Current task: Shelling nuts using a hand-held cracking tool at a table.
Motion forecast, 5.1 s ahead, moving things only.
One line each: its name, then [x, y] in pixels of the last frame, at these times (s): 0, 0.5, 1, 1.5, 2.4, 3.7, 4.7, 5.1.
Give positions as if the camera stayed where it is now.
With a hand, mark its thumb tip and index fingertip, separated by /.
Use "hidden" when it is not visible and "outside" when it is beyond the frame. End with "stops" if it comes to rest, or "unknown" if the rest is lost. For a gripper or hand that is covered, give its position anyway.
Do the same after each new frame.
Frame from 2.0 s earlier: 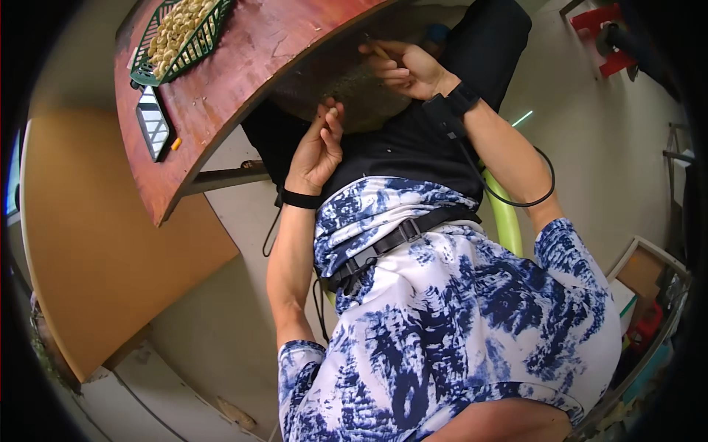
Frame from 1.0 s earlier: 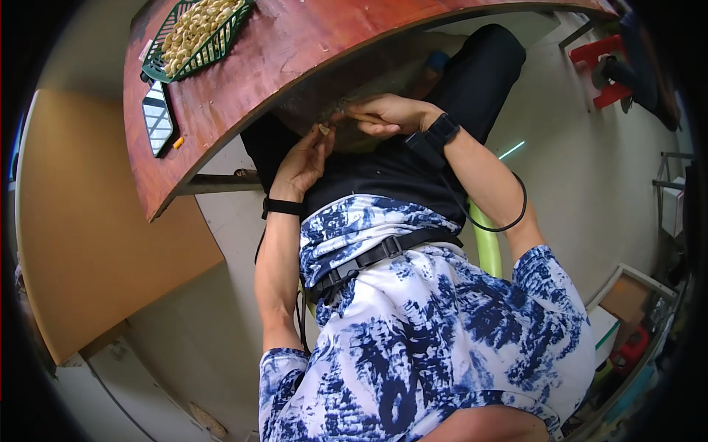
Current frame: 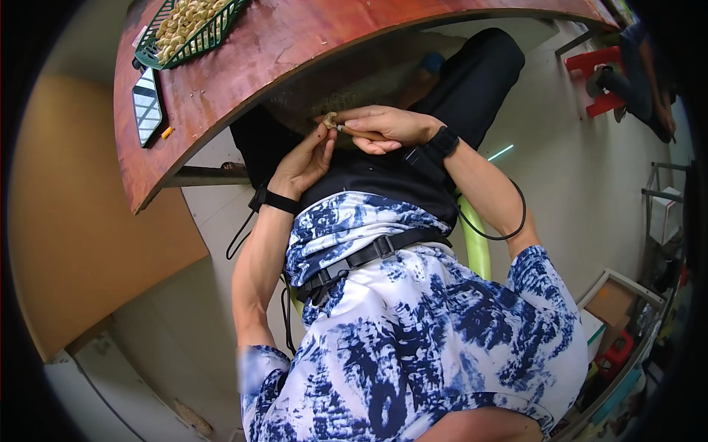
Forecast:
right hand: [351, 120]/[328, 124] [357, 124]/[332, 129] [350, 121]/[330, 126] [353, 124]/[334, 136] [348, 120]/[331, 130] [354, 121]/[332, 132] [364, 103]/[337, 112] [349, 115]/[345, 145]

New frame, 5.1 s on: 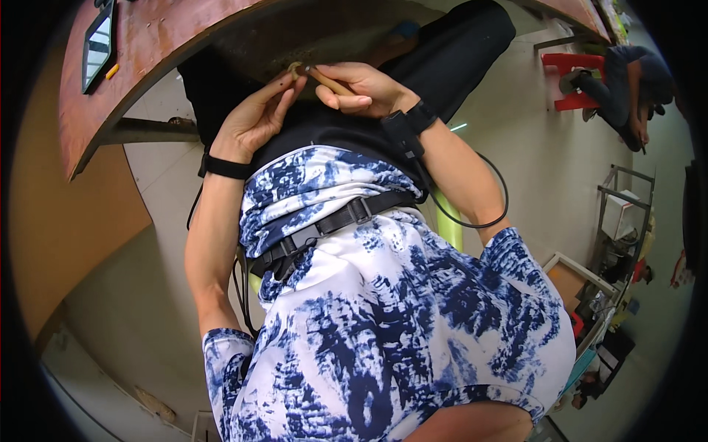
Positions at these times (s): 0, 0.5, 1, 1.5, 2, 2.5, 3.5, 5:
small wooden-handled tool: [329, 83] [334, 85] [329, 85] [328, 75] [353, 52] [362, 34] [352, 81] [337, 99]
small pale nut: [295, 70] [303, 70] [303, 68] [299, 73] [285, 78] [291, 76] [305, 75] [313, 95]
left hand: [281, 78]/[292, 72] [292, 78]/[299, 72] [289, 73]/[298, 69] [290, 76]/[295, 72] [276, 78]/[287, 73] [277, 75]/[293, 70] [294, 63]/[307, 64] [313, 82]/[320, 89]
right hand: [325, 62]/[317, 94] [329, 67]/[335, 104] [328, 69]/[314, 83] [331, 59]/[310, 59] [360, 42]/[338, 35] [363, 24]/[339, 35] [334, 76]/[328, 87] [328, 92]/[319, 98]

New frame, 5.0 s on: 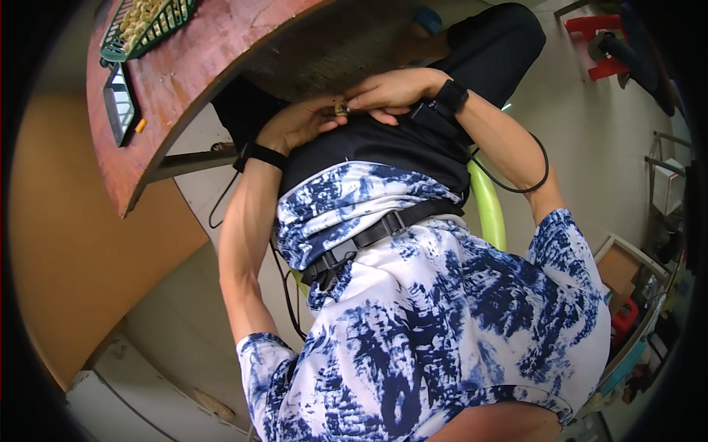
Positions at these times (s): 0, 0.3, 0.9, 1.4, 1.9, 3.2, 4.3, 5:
small wooden-handled tool: [363, 109] [359, 109] [361, 110] [360, 112] [360, 110] [355, 106] [367, 65] [359, 91]
small pale nut: [340, 108] [339, 112] [337, 112] [338, 115] [336, 112] [330, 107] [324, 91] [327, 93]
left hand: [337, 97]/[346, 101] [336, 100]/[343, 105] [334, 98]/[342, 103] [334, 100]/[343, 104] [333, 99]/[341, 104] [326, 97]/[335, 104] [310, 84]/[325, 89] [312, 90]/[330, 86]
right hand: [352, 105]/[346, 110] [350, 107]/[363, 123] [348, 104]/[367, 120] [349, 104]/[375, 121] [349, 99]/[370, 118] [345, 99]/[350, 115] [353, 47]/[329, 70] [345, 79]/[362, 108]

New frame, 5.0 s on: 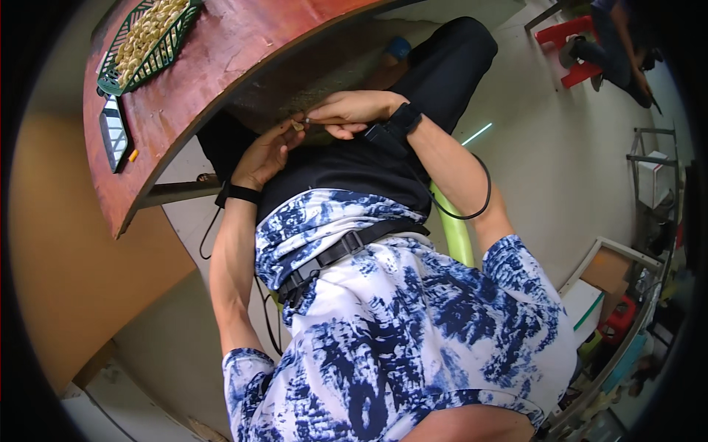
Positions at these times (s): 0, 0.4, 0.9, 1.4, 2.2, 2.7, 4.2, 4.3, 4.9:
small wooden-handled tool: [325, 122] [322, 130] [324, 135] [326, 135] [320, 138] [320, 134] [323, 139] [321, 137] [318, 130]
small pale nut: [298, 124] [301, 129] [304, 134] [306, 136] [301, 137] [302, 131] [304, 135] [303, 135] [299, 127]
left hand: [284, 122]/[301, 117] [290, 122]/[305, 121] [296, 124]/[306, 126] [299, 125]/[310, 128] [295, 124]/[306, 128] [296, 122]/[304, 122] [296, 125]/[305, 128] [295, 124]/[304, 127] [288, 121]/[297, 121]
right hand: [311, 111]/[329, 137] [310, 125]/[312, 134] [314, 130]/[323, 144] [314, 129]/[329, 145] [311, 132]/[325, 145] [311, 127]/[316, 141] [311, 131]/[320, 147] [310, 131]/[322, 147] [304, 127]/[302, 129]

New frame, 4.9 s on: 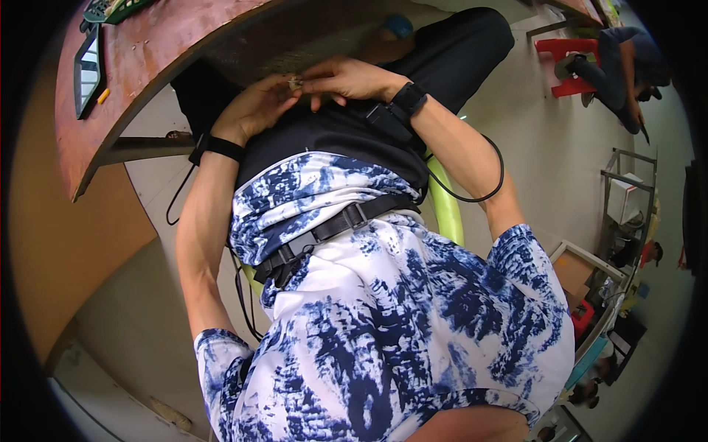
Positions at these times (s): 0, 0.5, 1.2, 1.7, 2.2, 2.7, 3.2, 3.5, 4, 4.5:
small wooden-handled tool: [317, 90] [332, 71] [333, 65] [320, 91] [320, 98] [313, 97] [318, 98] [311, 95] [315, 99] [319, 100]
small pale nut: [294, 84] [290, 84] [282, 79] [295, 89] [295, 96] [287, 93] [293, 95] [287, 92] [286, 95] [293, 98]
left hand: [284, 76]/[293, 78] [279, 74]/[291, 76] [269, 72]/[289, 70] [284, 77]/[296, 78] [289, 84]/[300, 85] [280, 80]/[291, 84] [289, 81]/[300, 84] [283, 80]/[295, 82] [283, 81]/[294, 83] [287, 83]/[298, 85]
right hand: [305, 84]/[298, 87] [323, 49]/[295, 65] [325, 41]/[299, 65] [309, 80]/[310, 103] [310, 87]/[324, 110] [310, 90]/[301, 98] [309, 90]/[315, 111] [305, 87]/[302, 99] [307, 88]/[318, 111] [309, 89]/[313, 110]

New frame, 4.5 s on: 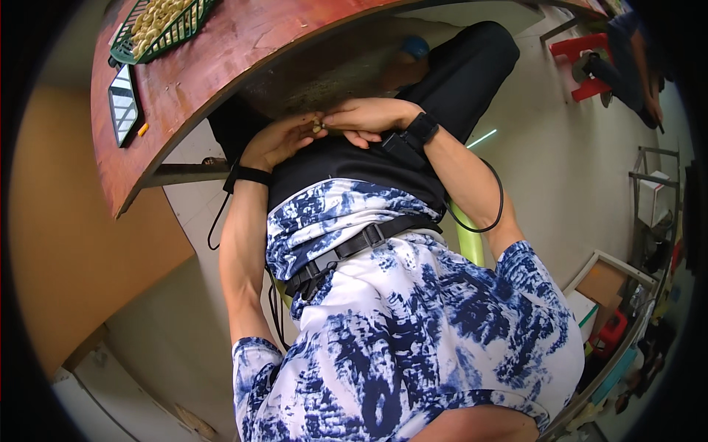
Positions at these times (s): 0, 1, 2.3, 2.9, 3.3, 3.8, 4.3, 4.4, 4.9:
small wooden-handled tool: [340, 128] [331, 123] [341, 130] [337, 131] [338, 132] [331, 124] [336, 126] [335, 125] [331, 115]
small pale nut: [316, 127] [310, 122] [319, 130] [315, 130] [317, 131] [310, 122] [311, 125] [311, 124] [305, 111]
right hand: [329, 119]/[335, 138] [323, 117]/[326, 130] [328, 125]/[336, 143] [324, 122]/[328, 140] [327, 123]/[337, 143] [323, 114]/[315, 121] [327, 120]/[330, 139] [326, 119]/[322, 130] [322, 109]/[315, 115]

